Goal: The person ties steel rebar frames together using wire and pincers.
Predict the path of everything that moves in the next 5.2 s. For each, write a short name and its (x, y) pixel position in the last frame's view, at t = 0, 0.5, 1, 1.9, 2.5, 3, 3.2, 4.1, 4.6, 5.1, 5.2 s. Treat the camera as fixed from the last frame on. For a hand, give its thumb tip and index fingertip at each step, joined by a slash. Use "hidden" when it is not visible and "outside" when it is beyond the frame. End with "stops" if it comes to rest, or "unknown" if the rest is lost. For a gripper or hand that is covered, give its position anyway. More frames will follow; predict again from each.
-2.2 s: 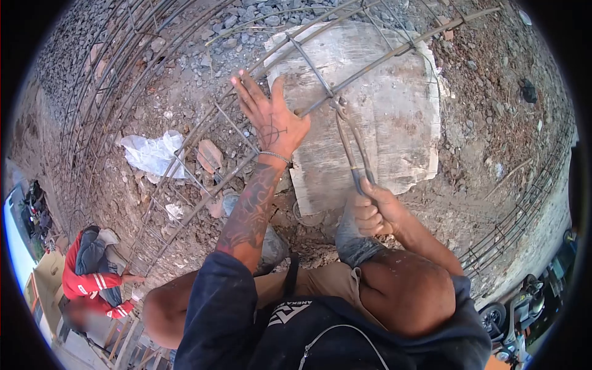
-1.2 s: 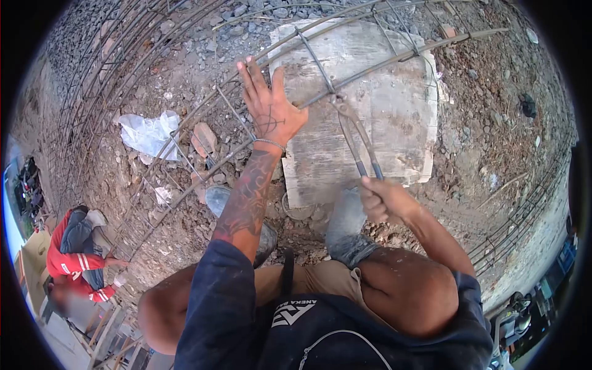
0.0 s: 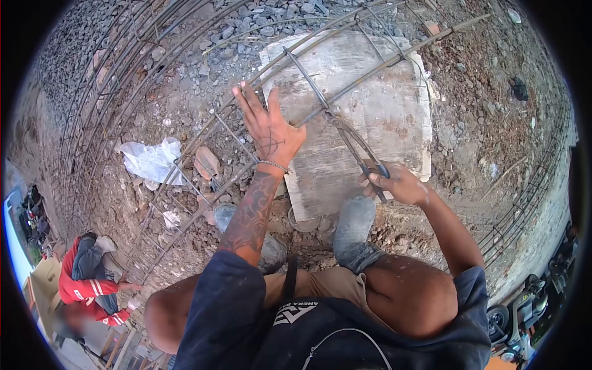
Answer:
long-handled steel pincers: (356, 148) (377, 107) (377, 122) (336, 137) (328, 131) (344, 135) (362, 120) (392, 128) (351, 134) stops
left hand: (300, 121)/(276, 88) (298, 121)/(275, 88) (300, 119)/(274, 87) (297, 120)/(271, 90) (295, 119)/(274, 88) (297, 116)/(270, 87) (297, 115)/(270, 86) (325, 104)/(314, 105) (323, 97)/(326, 95) (322, 109)/(327, 107) (310, 106)/(316, 102)
right hand: (371, 174)/(368, 178) (396, 108)/(408, 102) (353, 168)/(361, 190) (356, 159)/(357, 153) (354, 153)/(350, 145) (365, 145)/(381, 157) (378, 141)/(388, 141) (385, 143)/(389, 122) (350, 102)/(332, 99) (338, 107)/(336, 109) (337, 116)/(339, 115)

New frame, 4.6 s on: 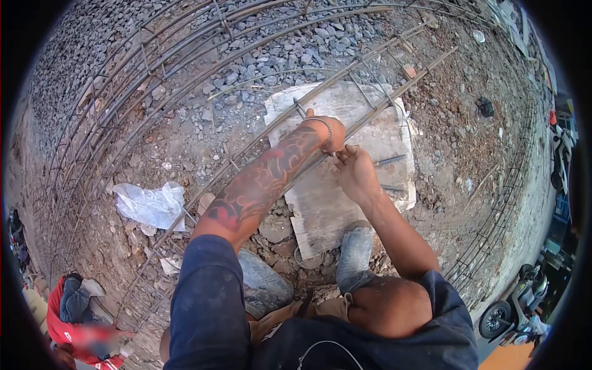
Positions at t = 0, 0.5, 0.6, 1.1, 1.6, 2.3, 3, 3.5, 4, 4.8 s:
long-handled steel pincers: (384, 172) (384, 172) (384, 172) (384, 172) (418, 161) (433, 142) (434, 106) (422, 100) (416, 97) (470, 97)
left hand: (329, 146)/(329, 143) (332, 156)/(335, 154) (325, 155)/(329, 151) (319, 157)/(319, 151) (318, 152)/(317, 158) (420, 137)/(404, 138) (414, 109)/(413, 117) (365, 108)/(344, 69) (357, 112)/(343, 81) (367, 82)/(375, 95)
right hand: (351, 148)/(336, 146) (344, 154)/(341, 156) (343, 162)/(342, 161) (320, 171)/(324, 170) (372, 177)/(373, 155) (420, 151)/(420, 157) (428, 135)/(428, 136) (429, 123)/(434, 118) (418, 124)/(423, 119) (391, 101)/(391, 99)

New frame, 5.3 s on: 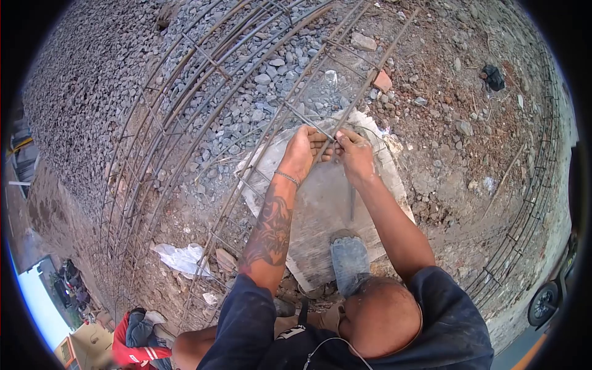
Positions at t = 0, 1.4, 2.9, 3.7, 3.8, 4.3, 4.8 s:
long-handled steel pincers: (352, 190) (352, 190) (397, 250) (393, 105) (384, 105) (418, 98) (423, 95)
left hand: (310, 128)/(327, 135) (319, 143)/(326, 147) (314, 153)/(312, 148) (353, 179)/(351, 175) (359, 187)/(357, 181) (413, 85)/(412, 95) (409, 73)/(414, 78)
right hand: (338, 133)/(334, 133) (322, 163)/(324, 162) (438, 226)/(441, 225) (391, 128)/(392, 124) (387, 133)/(390, 130) (423, 102)/(411, 100) (426, 101)/(420, 107)

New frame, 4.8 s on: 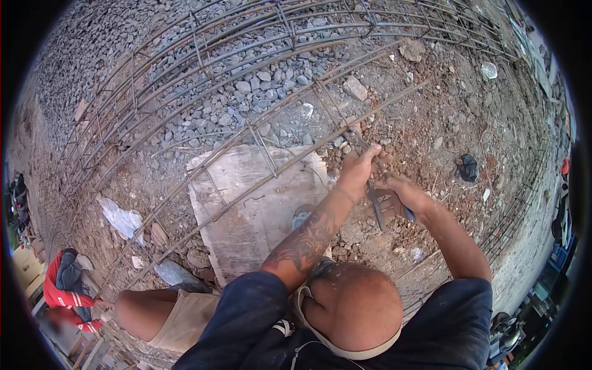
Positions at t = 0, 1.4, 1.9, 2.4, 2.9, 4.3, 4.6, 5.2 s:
long-handled steel pincers: (376, 178) (369, 163) (359, 157) (359, 157) (359, 157) (362, 171) (313, 151) (234, 113)
left hand: (377, 147)/(380, 152) (348, 113)/(342, 130) (346, 113)/(342, 124) (344, 113)/(346, 120) (343, 111)/(344, 117) (290, 166)/(276, 159) (331, 154)/(329, 158) (233, 98)/(250, 106)
right hand: (377, 182)/(371, 181) (378, 173)/(385, 157) (370, 128)/(355, 119) (364, 122)/(366, 109) (358, 133)/(360, 126) (376, 183)/(380, 175) (331, 168)/(352, 172) (234, 99)/(257, 95)

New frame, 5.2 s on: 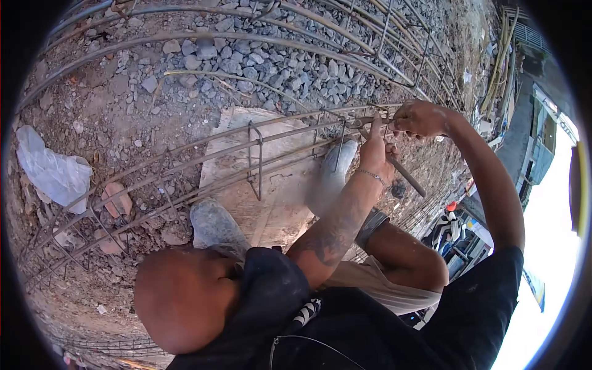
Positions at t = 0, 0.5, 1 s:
long-handled steel pincers: (388, 137) (384, 127) (382, 121)
left hand: (379, 112)/(385, 129) (371, 105)/(377, 111) (355, 108)/(369, 108)
right hand: (393, 125)/(399, 132) (387, 113)/(395, 123) (398, 141)/(408, 121)

